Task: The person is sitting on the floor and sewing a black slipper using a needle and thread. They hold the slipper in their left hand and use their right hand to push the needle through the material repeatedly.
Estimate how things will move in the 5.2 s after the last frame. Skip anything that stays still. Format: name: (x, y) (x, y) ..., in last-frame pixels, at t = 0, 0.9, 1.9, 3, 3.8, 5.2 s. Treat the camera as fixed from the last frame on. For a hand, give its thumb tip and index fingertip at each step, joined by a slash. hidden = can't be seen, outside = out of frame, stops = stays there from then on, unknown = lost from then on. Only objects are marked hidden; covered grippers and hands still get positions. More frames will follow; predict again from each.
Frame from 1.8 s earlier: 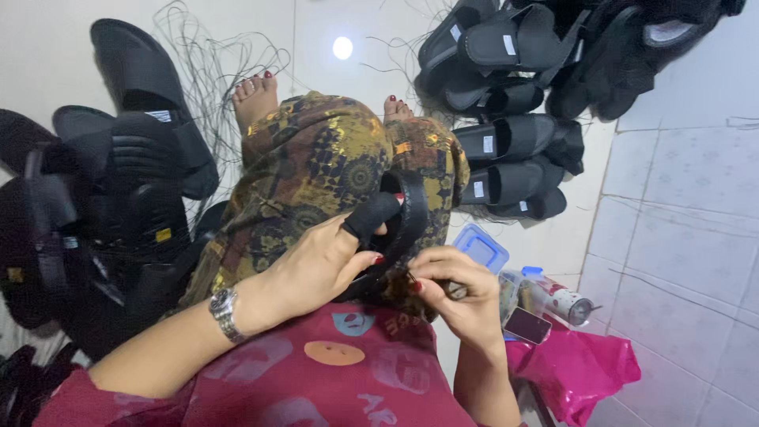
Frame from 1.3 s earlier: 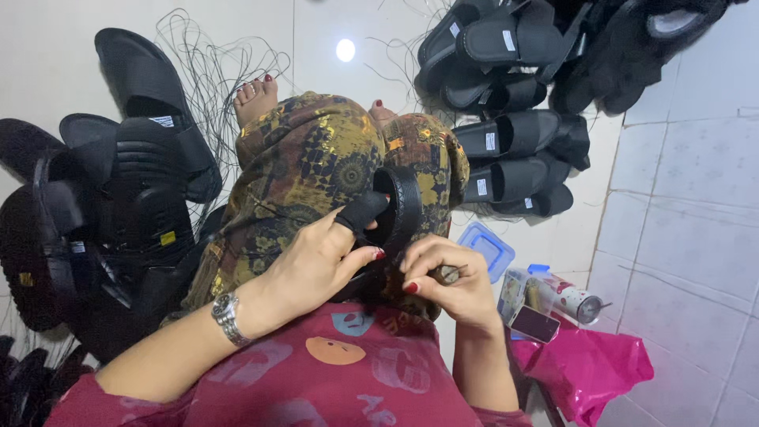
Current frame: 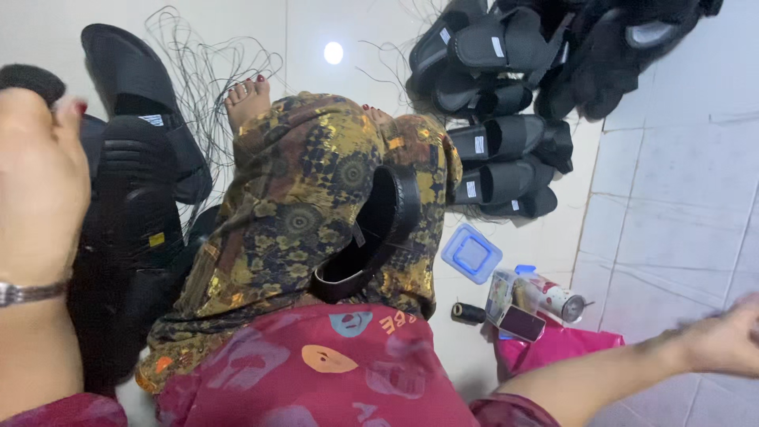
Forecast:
black slipper: (374, 234) (385, 215) (377, 230) (377, 227) (391, 223) (382, 225)
sewing awl with wooden handle: (741, 318) (429, 250) (431, 254) (421, 249) (426, 256) (414, 257)
black sewing thread: (362, 231) (394, 226) (356, 224) (378, 225) (387, 244) (369, 241)
left hand: (91, 104)/(54, 132) (382, 185)/(369, 217) (245, 179)/(181, 174) (369, 253)/(369, 200) (374, 260)/(377, 247) (340, 250)/(335, 242)
right hand: (744, 293)/(746, 306) (400, 233)/(402, 245) (430, 270)/(406, 235) (415, 261)/(398, 233) (437, 279)/(421, 249) (423, 248)/(426, 240)

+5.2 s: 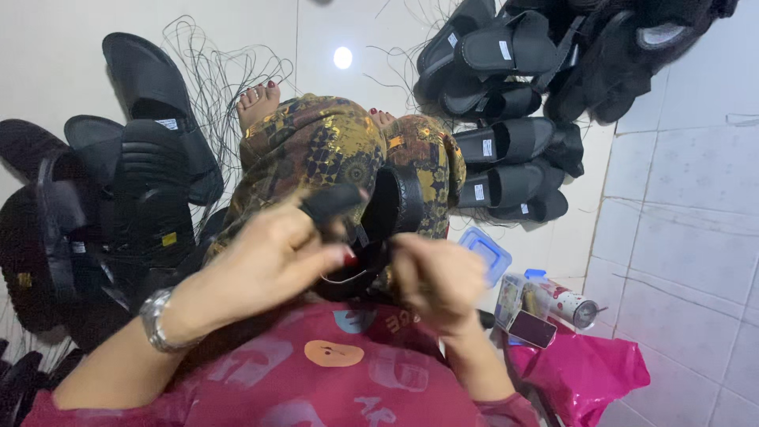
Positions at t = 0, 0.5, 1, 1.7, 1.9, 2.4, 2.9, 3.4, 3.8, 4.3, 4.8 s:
sewing awl with wooden handle: (415, 263) (451, 311) (700, 316) (428, 269) (428, 259) (409, 348) (428, 258) (437, 260) (431, 256) (426, 247) (418, 251)
black sewing thread: (370, 247) (392, 273) (362, 238) (383, 249) (389, 233) (375, 275) (360, 229) (375, 233) (369, 236) (373, 242) (380, 239)
left hand: (340, 254)/(336, 247) (313, 248)/(322, 223) (120, 101)/(98, 133) (371, 238)/(338, 257) (379, 186)/(350, 211) (366, 225)/(379, 244) (141, 147)/(94, 135) (378, 257)/(392, 179) (377, 257)/(382, 188) (359, 264)/(328, 248) (368, 253)/(373, 242)
right hand: (423, 254)/(427, 247) (419, 307)/(405, 304) (731, 323)/(723, 326) (392, 256)/(397, 257) (398, 242)/(401, 251) (373, 331)/(369, 326) (432, 272)/(410, 235) (434, 280)/(411, 234) (435, 282)/(407, 232) (422, 267)/(421, 243) (420, 259)/(413, 245)

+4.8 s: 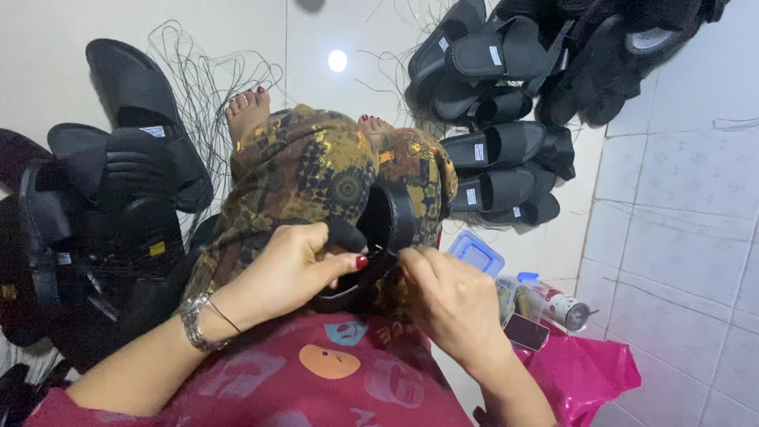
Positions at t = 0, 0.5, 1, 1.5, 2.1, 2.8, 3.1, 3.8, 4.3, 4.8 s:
sewing awl with wooden handle: (412, 263) (419, 262) (417, 271) (407, 257) (426, 280) (438, 284) (460, 272) (436, 276) (418, 278) (429, 263)
black sewing thread: (372, 251) (374, 253) (384, 267) (380, 258) (377, 263) (392, 267) (415, 264) (366, 232) (367, 254) (388, 239)
left hand: (361, 266)/(366, 254) (355, 263)/(350, 250) (367, 279)/(372, 266) (365, 273)/(347, 285) (359, 279)/(365, 267) (372, 260)/(370, 239) (382, 261)/(367, 254) (83, 71)/(35, 51) (352, 267)/(310, 277) (380, 199)/(369, 236)
right hand: (413, 272)/(407, 257) (430, 274)/(406, 250) (424, 292)/(410, 247) (417, 278)/(410, 265) (440, 301)/(419, 270) (401, 284)/(404, 281) (437, 275)/(443, 283) unknown

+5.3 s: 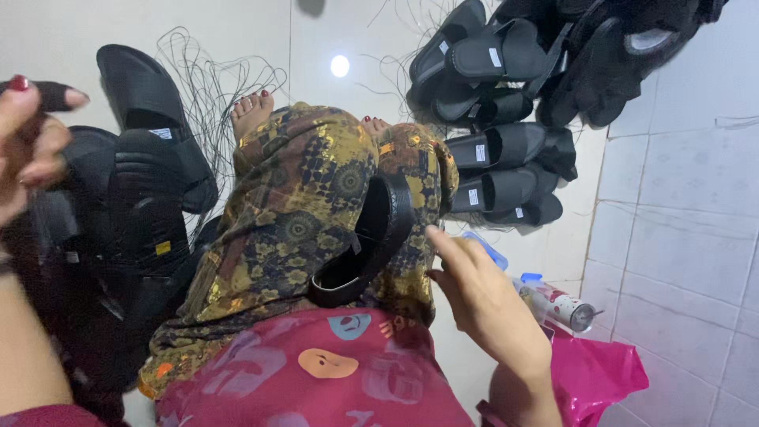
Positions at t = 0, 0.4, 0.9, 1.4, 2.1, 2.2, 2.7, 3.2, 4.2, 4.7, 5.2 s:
black slipper: (371, 240) (371, 240) (382, 236) (382, 234) (395, 233) (391, 234) (385, 235) (387, 237) (376, 243) (376, 243) (386, 231)
sewing awl with wooden handle: (457, 261) (437, 258) (442, 264) (425, 250) (433, 261) (449, 272) (445, 275) (467, 275) (712, 325) (486, 268) (436, 258)
black sewing thread: (356, 231) (369, 236) (376, 239) (383, 234) (391, 250) (396, 254) (400, 260) (422, 271) (371, 240) (377, 238) (395, 231)
left hand: (37, 107)/(52, 106) (352, 273)/(304, 256) (381, 261)/(384, 195) (381, 262)/(348, 227) (383, 264)/(384, 253) (379, 263)/(376, 258) (374, 252)/(369, 234) (382, 249)/(383, 226) (102, 133)/(52, 98) (354, 247)/(317, 252) (379, 189)/(383, 213)
right hand: (434, 282)/(425, 243) (432, 266)/(407, 235) (446, 284)/(414, 230) (416, 256)/(409, 235) (440, 275)/(420, 254) (460, 293)/(431, 266) (413, 273)/(414, 259) (431, 292)/(432, 290) outside/(730, 318) (456, 245)/(460, 234) (407, 235)/(409, 250)

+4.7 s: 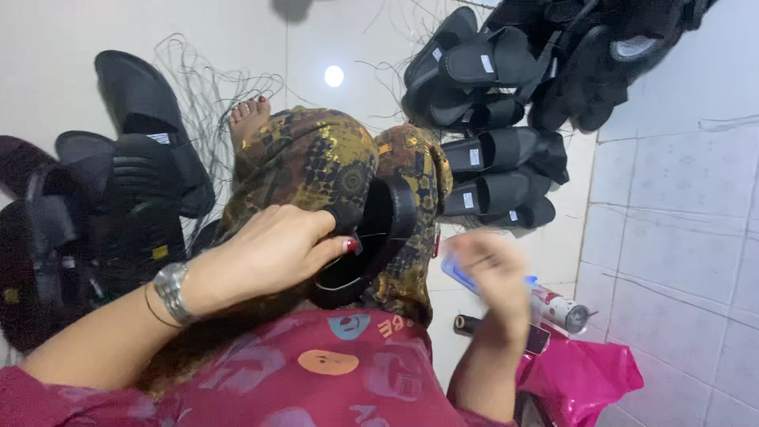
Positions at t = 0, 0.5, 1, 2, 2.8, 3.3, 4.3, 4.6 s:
black slipper: (375, 240) (383, 227) (384, 229) (384, 229) (387, 205) (394, 204) (388, 221) (400, 221)
sewing awl with wooden handle: (480, 263) (432, 254) (405, 239) (459, 279) (444, 233) (446, 243) (418, 255) (429, 253)
black sewing thread: (374, 235) (391, 228) (383, 232) (365, 198) (381, 213) (388, 213) (390, 241) (393, 242)
left hand: (352, 243)/(315, 249) (375, 186)/(380, 210) (367, 247)/(329, 260) outside/(12, 135) (379, 241)/(355, 202) (386, 238)/(375, 192) (368, 269)/(389, 260) (391, 257)/(377, 253)
right hand: (452, 241)/(455, 231) (404, 232)/(406, 246) (379, 228)/(420, 173) (440, 288)/(422, 252) (442, 249)/(415, 210) (451, 264)/(421, 211) (418, 269)/(419, 250) (431, 267)/(420, 246)

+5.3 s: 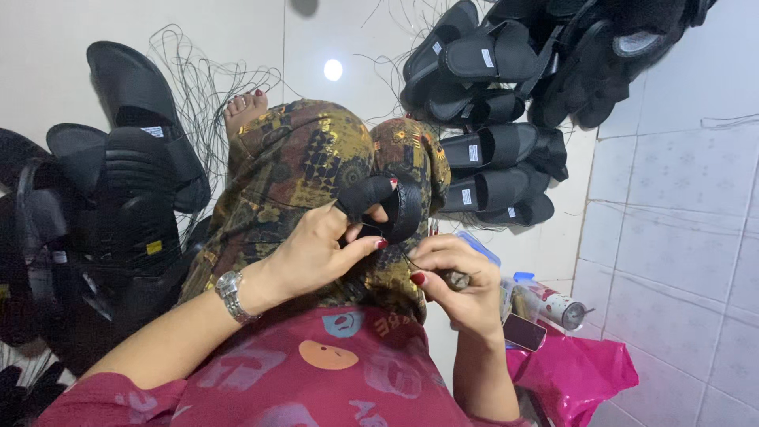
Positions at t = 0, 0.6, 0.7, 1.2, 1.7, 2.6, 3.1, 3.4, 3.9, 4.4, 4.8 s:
sewing awl with wooden handle: (448, 278) (452, 270) (426, 284) (751, 354) (433, 265) (462, 266) (442, 249) (447, 251) (428, 241) (416, 255) (408, 257)
black sewing thread: (401, 254) (395, 241) (371, 252) (367, 220) (394, 237) (188, 190) (374, 223) (386, 226) (391, 232) (384, 240) (368, 241)
left hand: (385, 243)/(377, 224) (368, 250)/(351, 245) (359, 266)/(332, 257) (139, 126)/(110, 99) (379, 212)/(344, 232) (86, 116)/(120, 103) (371, 255)/(341, 218) (385, 245)/(377, 194) (383, 247)/(377, 189) (375, 238)/(385, 189) (355, 267)/(329, 257)
right hand: (413, 276)/(418, 269) (434, 272)/(420, 267) (400, 278)/(383, 265) (747, 326)/(752, 340) (403, 247)/(403, 254) (442, 277)/(428, 235) (436, 262)/(411, 229) (452, 276)/(419, 224) (430, 260)/(412, 227) (414, 270)/(403, 246) (408, 269)/(409, 253)

